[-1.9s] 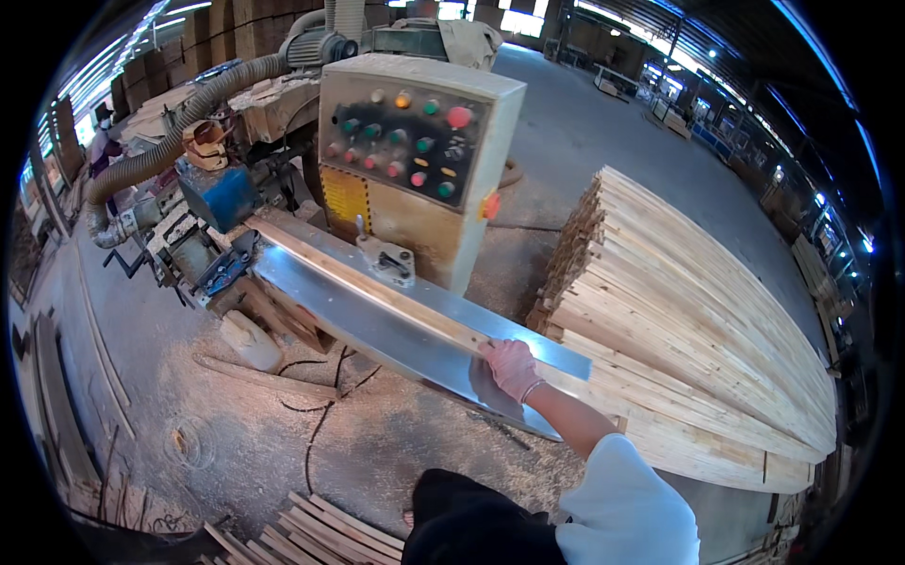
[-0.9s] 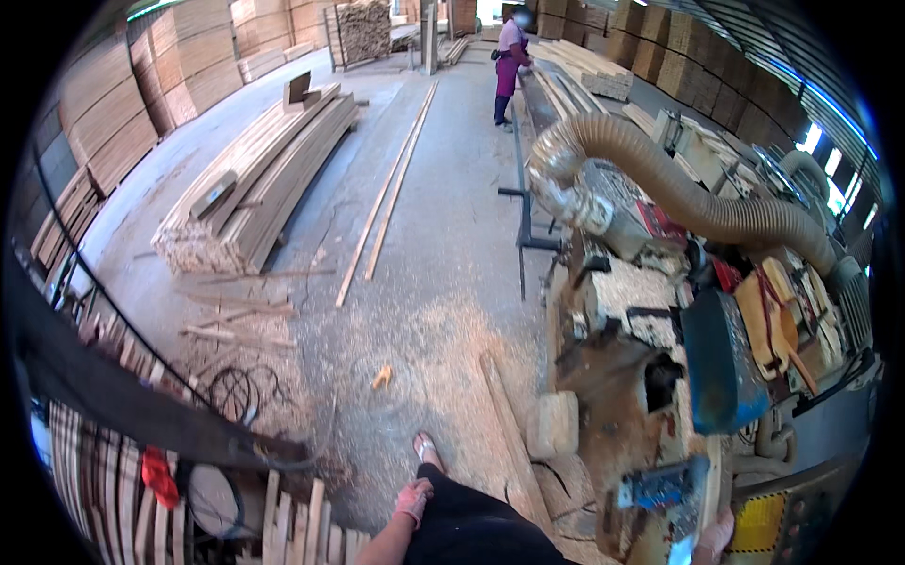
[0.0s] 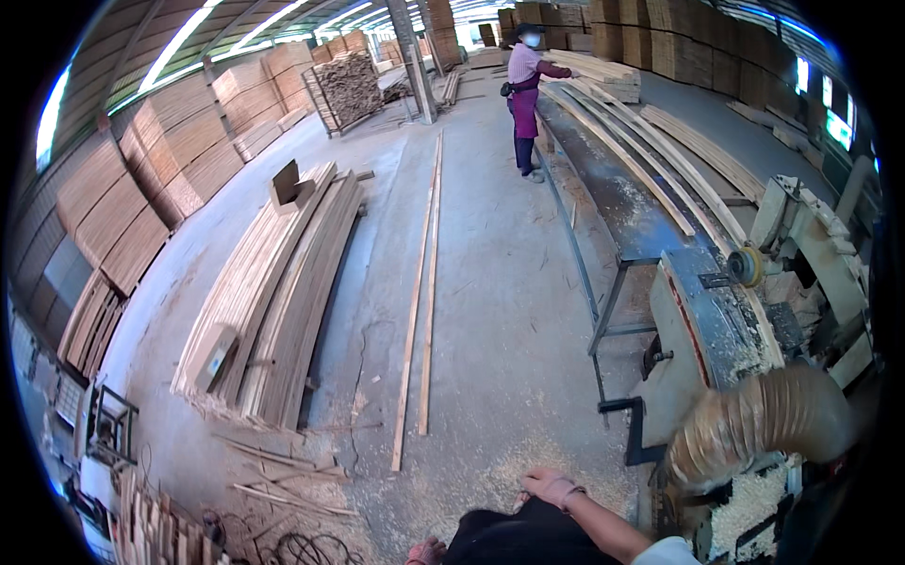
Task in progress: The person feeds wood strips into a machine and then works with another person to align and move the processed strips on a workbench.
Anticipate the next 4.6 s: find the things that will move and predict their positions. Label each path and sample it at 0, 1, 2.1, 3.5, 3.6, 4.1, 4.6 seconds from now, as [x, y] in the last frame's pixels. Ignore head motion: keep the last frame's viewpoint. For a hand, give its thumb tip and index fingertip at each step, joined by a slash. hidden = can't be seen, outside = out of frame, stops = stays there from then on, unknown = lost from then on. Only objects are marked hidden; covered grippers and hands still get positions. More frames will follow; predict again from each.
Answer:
long pale wood strip: [618, 155] [618, 155] [618, 155] [569, 159] [566, 159] [550, 160] [548, 154]
left hand: [441, 546]/[441, 544] [437, 305]/[436, 308] [521, 181]/[518, 187] [562, 136]/[568, 133] [561, 135]/[568, 132] [564, 124]/[568, 123] [548, 117]/[549, 118]
right hand: [523, 483]/[525, 482] [543, 310]/[545, 316] [658, 108]/[672, 109] [591, 142]/[598, 143] stops

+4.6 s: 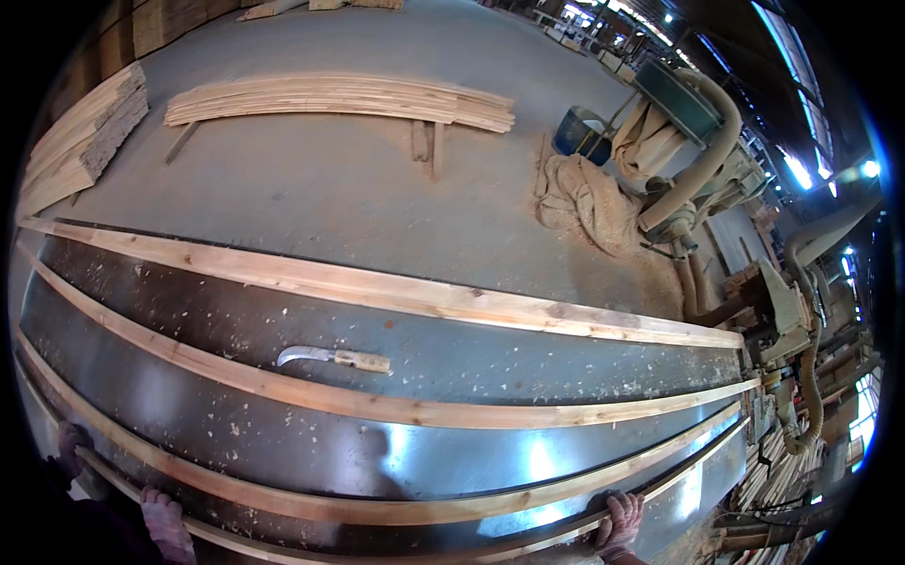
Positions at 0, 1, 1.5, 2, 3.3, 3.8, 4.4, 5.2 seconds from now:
long pale wood strip: [382, 408] [382, 408] [382, 408] [382, 408] [367, 410] [362, 403] [250, 452] [423, 501]
long pale wood strip: [382, 513] [382, 513] [382, 513] [382, 513] [382, 513] [382, 513] [382, 513] [407, 525]
left hand: [230, 537]/[228, 530] [159, 499]/[164, 498] outside outside/[462, 559] outside/[461, 558] outside/[468, 555] outside/[469, 547] outside/[469, 559]
right hand: [601, 520]/[612, 500] [600, 521]/[612, 500] [598, 513]/[612, 490] [607, 506]/[615, 483] [543, 445]/[550, 406] [534, 427]/[546, 391] [420, 464]/[430, 439] [490, 516]/[488, 493]

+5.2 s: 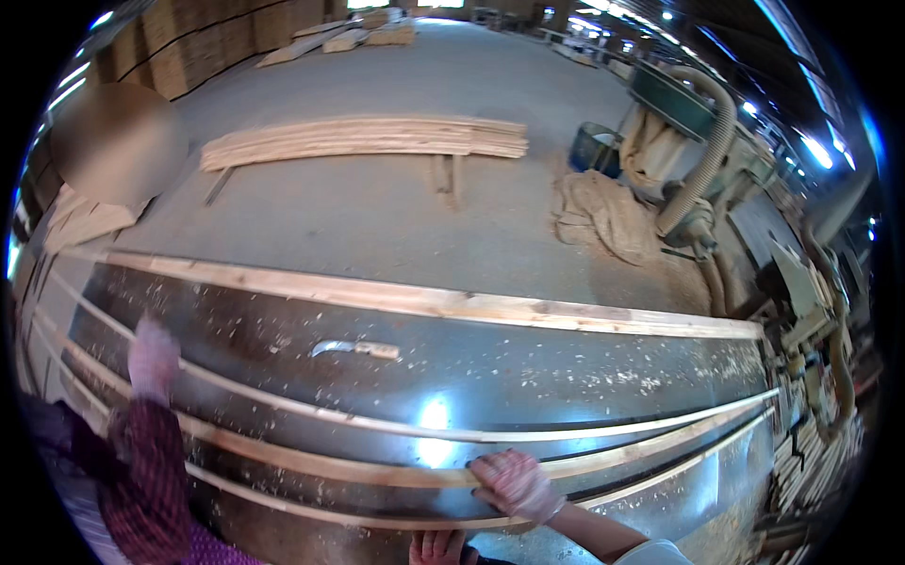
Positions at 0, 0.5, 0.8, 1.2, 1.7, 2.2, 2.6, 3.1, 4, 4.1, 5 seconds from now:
long pale wood strip: [403, 476] [405, 483] [403, 495] [402, 502] [399, 501] [402, 509] [400, 506] [403, 508] [486, 514] [491, 514] [385, 504]
long pale wood strip: [396, 523] [396, 523] [396, 523] [396, 523] [396, 523] [401, 520] [399, 519] [401, 517] [480, 520] [484, 521] [383, 512]
left hand: [475, 553]/[466, 532] [473, 553]/[460, 532] [472, 553]/[460, 530] [473, 553]/[461, 532] [474, 551]/[460, 530] [472, 551]/[461, 530] [473, 550]/[467, 531] [443, 529]/[423, 494] outside/[400, 554] outside/[394, 553] outside/[401, 553]
right hand: [483, 488]/[482, 465] [472, 496]/[477, 478] [446, 502]/[451, 495] [469, 512]/[479, 505] [540, 502]/[552, 495] [541, 488]/[550, 493] [542, 488]/[549, 491] [528, 514]/[540, 494] [526, 532]/[540, 508] [527, 551]/[537, 528] [554, 495]/[557, 488]

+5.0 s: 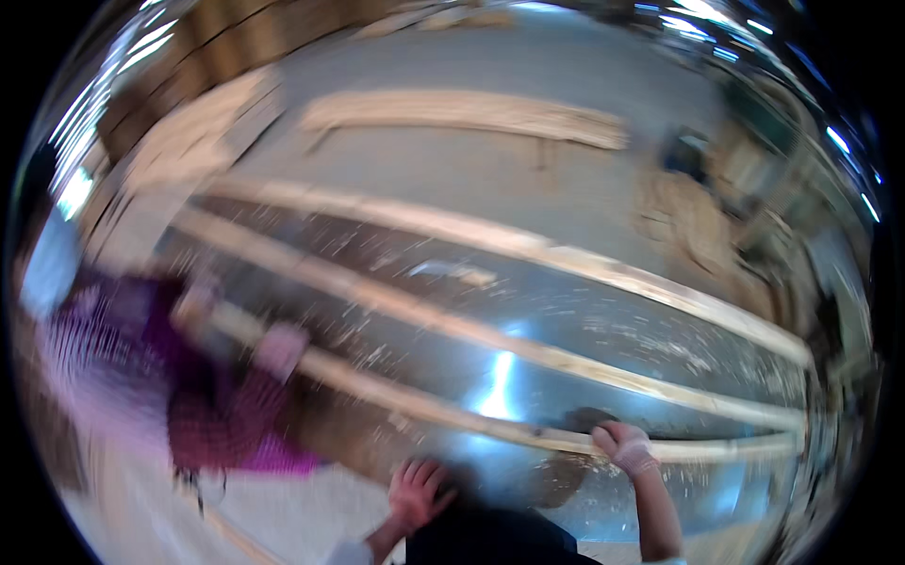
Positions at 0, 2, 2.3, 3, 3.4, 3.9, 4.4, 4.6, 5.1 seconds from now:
long pale wood strip: [445, 412] [394, 411] stops
long pale wood strip: [441, 421] [391, 420] stops
right hand: [597, 432]/[600, 431] [550, 514]/[551, 492] [553, 514]/[555, 492] [558, 512]/[559, 487] [557, 513]/[558, 488] [556, 511]/[558, 488] [555, 512]/[556, 489] stops

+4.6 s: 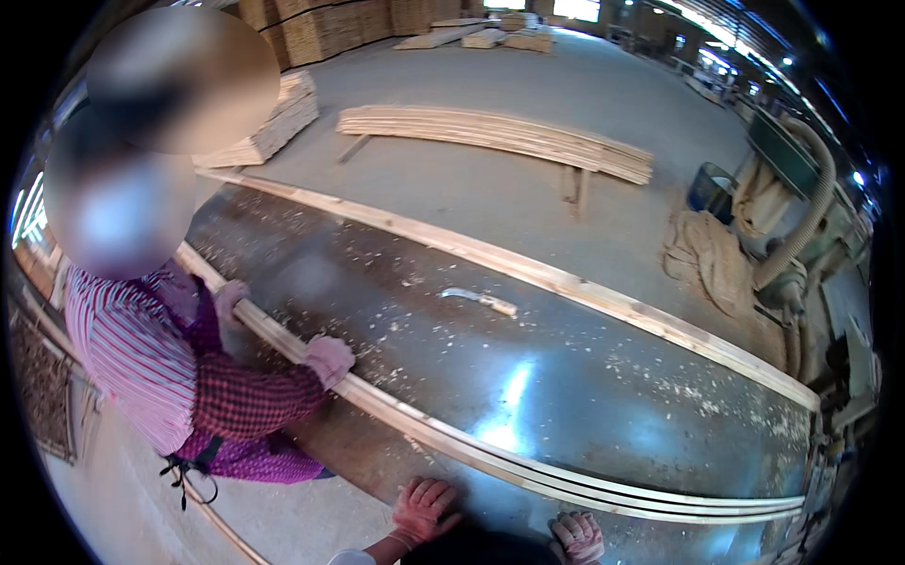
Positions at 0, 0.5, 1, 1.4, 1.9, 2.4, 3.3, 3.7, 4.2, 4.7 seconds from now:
long pale wood strip: [460, 435] [460, 435] [460, 435] [460, 435] [460, 435] [509, 457] [499, 449] [504, 449] [467, 434] [483, 439]
long pale wood strip: [454, 445] [454, 445] [454, 445] [454, 445] [454, 445] [502, 467] [491, 459] [498, 458] [463, 444] [478, 448]
long pale wood strip: [448, 453] [448, 453] [448, 453] [448, 453] [448, 453] [497, 475] [486, 467] [492, 468] [459, 453] [471, 457]
left hand: [458, 516]/[455, 491] [454, 518]/[452, 493] [449, 511]/[447, 486] [470, 510]/[473, 486] [475, 507]/[476, 488] [477, 503]/[476, 487] [478, 505]/[480, 488] stops
right hand: [550, 543]/[555, 521] [546, 546]/[551, 527] [540, 537]/[546, 519] [620, 533]/[629, 520] unknown

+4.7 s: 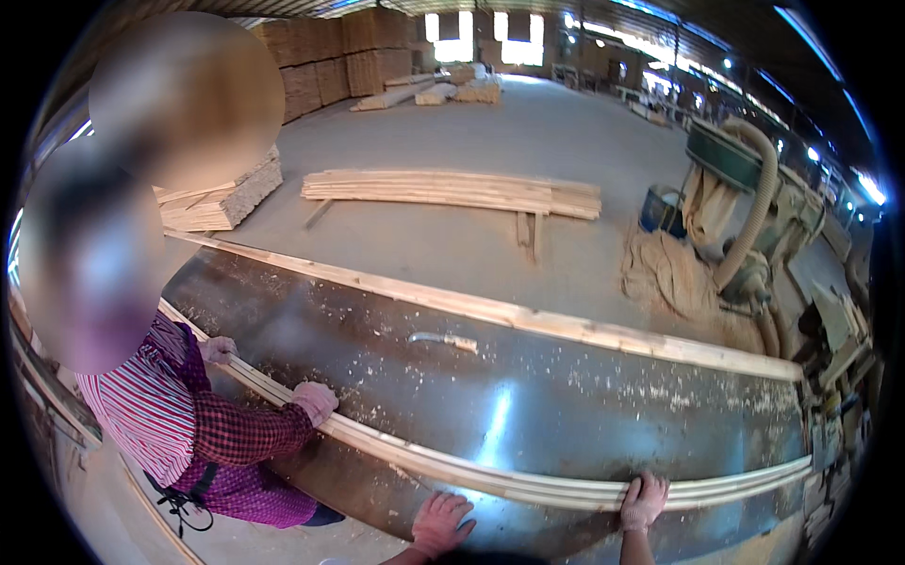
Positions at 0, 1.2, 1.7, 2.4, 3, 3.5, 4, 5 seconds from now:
long pale wood strip: [460, 462] [429, 451] [467, 466] stops
long pale wood strip: [457, 472] [428, 459] [463, 477] stops
long pale wood strip: [452, 482] [426, 467] [460, 486] stops
left hand: [473, 524]/[470, 506] [477, 518]/[473, 501] [413, 526]/[395, 509] [369, 520]/[380, 519] [466, 526]/[447, 497] [479, 523]/[463, 493] stops
right hand: [635, 482]/[642, 475] [635, 474]/[643, 466] [632, 542]/[648, 529] [623, 538]/[640, 525] [630, 541]/[646, 530] [641, 536]/[657, 530] [673, 528]/[678, 521] [694, 481]/[711, 471]

